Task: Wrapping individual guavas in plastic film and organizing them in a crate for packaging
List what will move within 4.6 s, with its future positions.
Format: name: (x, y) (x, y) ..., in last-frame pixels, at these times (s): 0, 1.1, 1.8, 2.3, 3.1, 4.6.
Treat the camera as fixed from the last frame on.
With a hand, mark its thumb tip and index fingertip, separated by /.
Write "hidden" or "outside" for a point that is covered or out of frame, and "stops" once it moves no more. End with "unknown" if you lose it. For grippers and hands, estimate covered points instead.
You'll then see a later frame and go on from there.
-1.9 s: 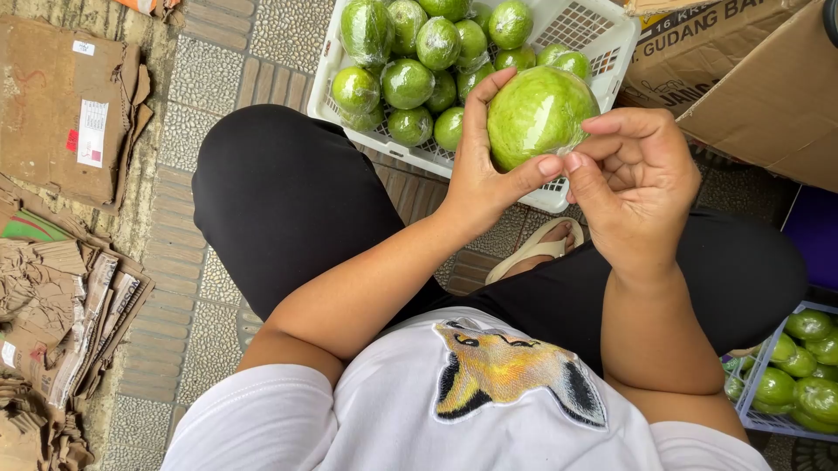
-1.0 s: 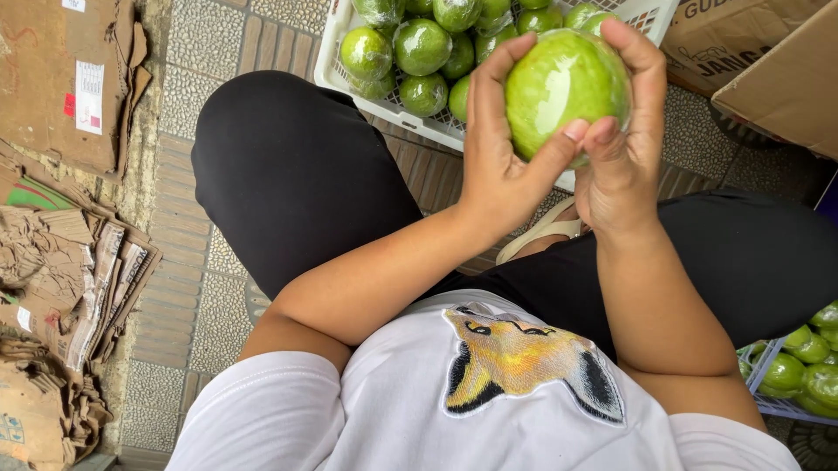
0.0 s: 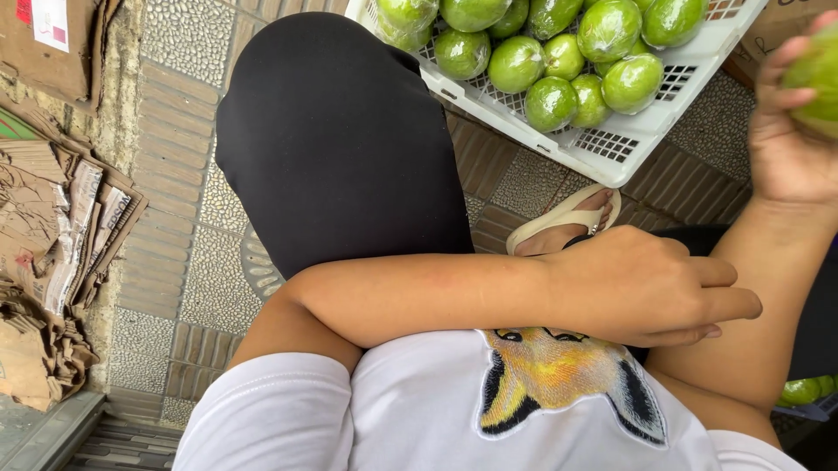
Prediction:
plastic-wrapped light green guava: (817, 81) (482, 53) (491, 65) (491, 65) (491, 65) hidden
large plastic-wrapped green guava: outside outside outside outside (821, 147) outside
left hand: (714, 331)/(741, 303) (738, 322)/(766, 303) (744, 263)/(781, 246) (613, 83)/(602, 69) (710, 125)/(696, 60) (692, 97)/(685, 30)
right hand: outside/(809, 31) (462, 88)/(473, 40) outside (624, 24)/outside (699, 178)/(739, 166) (825, 161)/(788, 176)

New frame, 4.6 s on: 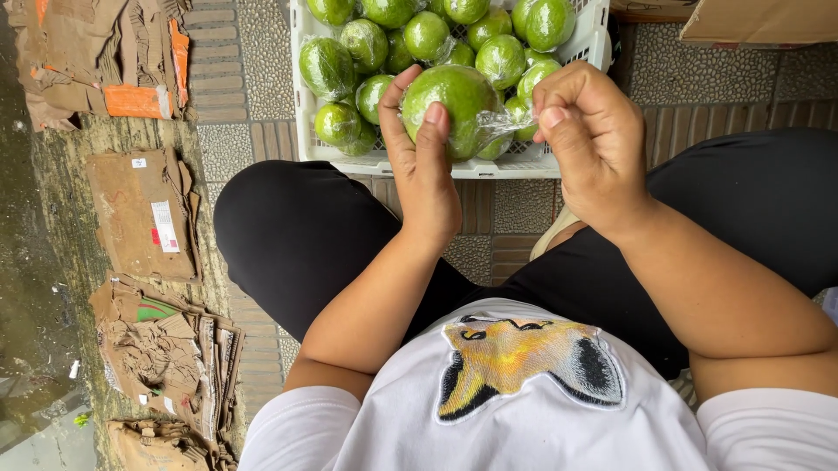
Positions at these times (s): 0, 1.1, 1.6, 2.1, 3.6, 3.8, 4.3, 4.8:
large plastic-wrapped green guava: (448, 111) (459, 124) (451, 119) (449, 122) (420, 119) (420, 119) (414, 118) (425, 122)
left hand: (437, 114)/(416, 77) (410, 102)/(437, 79) (403, 101)/(433, 92) (402, 100)/(441, 92) (388, 122)/(386, 80) (389, 123)/(385, 81) (371, 121)/(379, 81) (390, 132)/(383, 86)
right hand: (552, 106)/(552, 126) (515, 135)/(525, 141) (552, 142)/(530, 160) (539, 150)/(524, 158) (551, 104)/(507, 124) (537, 109)/(496, 130) (535, 130)/(524, 136) (496, 138)/(503, 137)

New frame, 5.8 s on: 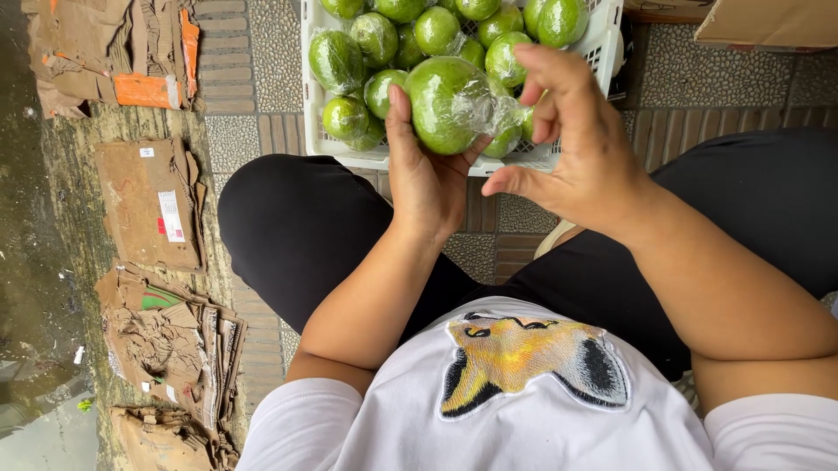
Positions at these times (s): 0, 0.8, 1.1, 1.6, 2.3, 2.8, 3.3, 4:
large plastic-wrapped green guava: (448, 105) (512, 154) (519, 175) (485, 133) (483, 126) (477, 133) (476, 128) (507, 130)
left hand: (394, 94)/(436, 80) (543, 174)/(536, 112) (535, 167)/(543, 127) (457, 93)/(484, 77) (428, 98)/(444, 111) (415, 103)/(429, 121) (410, 93)/(431, 124) (468, 124)/(452, 120)
right hand: (490, 178)/(529, 63) (507, 132)/(516, 138) (510, 139)/(507, 140) (457, 173)/(472, 102) (485, 171)/(497, 84) (510, 131)/(485, 95) (462, 183)/(495, 81) (535, 134)/(503, 75)

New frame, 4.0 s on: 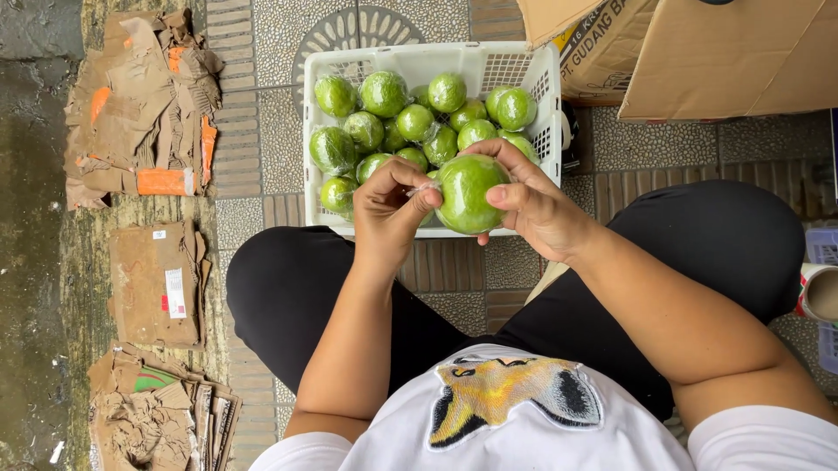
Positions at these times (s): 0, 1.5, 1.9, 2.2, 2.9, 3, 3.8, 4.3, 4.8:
large plastic-wrapped green guava: (471, 194) (476, 173) (465, 184) (426, 168) (411, 158) (415, 158) (436, 153) (453, 152) (452, 154)
left hand: (440, 191)/(428, 189) (433, 174)/(431, 164) (421, 168)/(488, 179) (385, 162)/(460, 158) (373, 154)/(446, 136) (379, 150)/(449, 134) (404, 140)/(463, 135) (422, 136)/(476, 138) (417, 145)/(474, 144)
right hand: (492, 195)/(465, 154) (475, 217)/(498, 134) (470, 231)/(481, 150) (558, 136)/(562, 143) (565, 154)/(572, 152) (564, 154)/(570, 152) (555, 154)/(552, 156) (555, 168)/(552, 170) (556, 216)/(560, 224)

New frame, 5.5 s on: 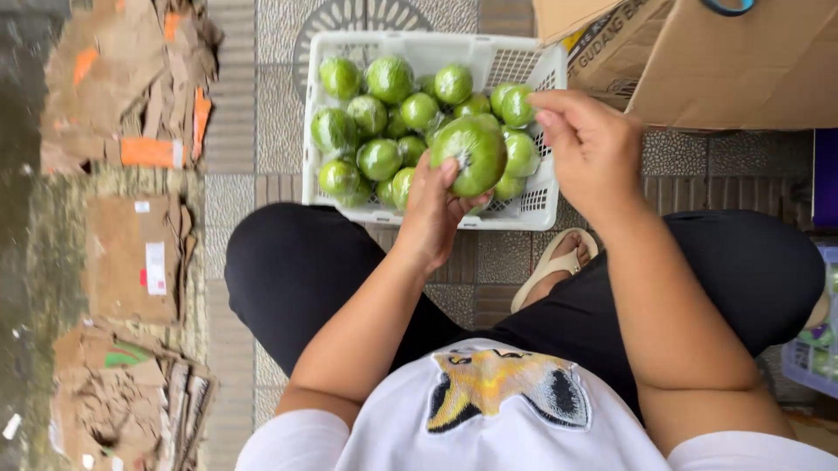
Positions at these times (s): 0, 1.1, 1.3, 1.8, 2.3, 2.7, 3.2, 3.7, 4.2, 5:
large plastic-wrapped green guava: (467, 154) (456, 170) (453, 171) (440, 167) (433, 173) (430, 182) (468, 188) (447, 187) (437, 181) (432, 177)
left hand: (447, 158)/(460, 149) (440, 181)/(443, 140) (438, 187)/(438, 140) (444, 177)/(408, 140) (449, 197)/(401, 143) (435, 214)/(395, 146) (463, 234)/(444, 148) (407, 149)/(464, 157) (418, 165)/(431, 139) (411, 165)/(420, 140)
right hand: (542, 112)/(529, 105) (478, 184)/(491, 167) (478, 188)/(489, 170) (465, 192)/(474, 177) (463, 196)/(475, 181) (455, 208)/(478, 174) (480, 195)/(452, 167) (449, 226)/(460, 164) (469, 172)/(473, 162) (498, 167)/(500, 142)

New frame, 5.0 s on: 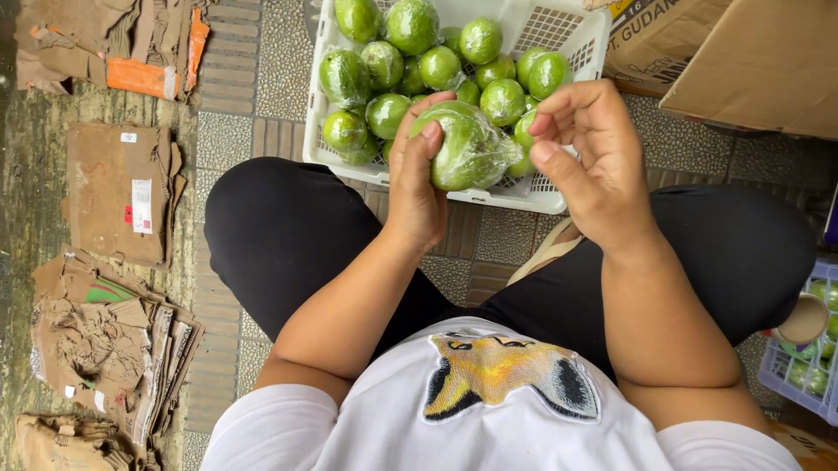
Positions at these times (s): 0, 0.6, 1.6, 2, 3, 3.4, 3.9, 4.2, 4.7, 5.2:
large plastic-wrapped green guava: (458, 145) (457, 141) (462, 144) (464, 148) (440, 142) (437, 139) (448, 147) (451, 140) (466, 147) (463, 143)
left hand: (438, 129)/(449, 101) (443, 121)/(451, 99) (446, 122)/(456, 100) (438, 124)/(471, 100) (443, 144)/(423, 98) (440, 140)/(418, 97) (427, 137)/(438, 98) (427, 124)/(437, 99) (442, 123)/(464, 100) (450, 122)/(455, 99)
right hand: (538, 144)/(545, 115) (533, 140)/(536, 122) (516, 138)/(507, 128) (543, 161)/(535, 167) (511, 152)/(521, 153) (522, 145)/(530, 152) (528, 145)/(557, 118) (561, 123)/(590, 123) (527, 133)/(495, 138) (536, 149)/(525, 151)

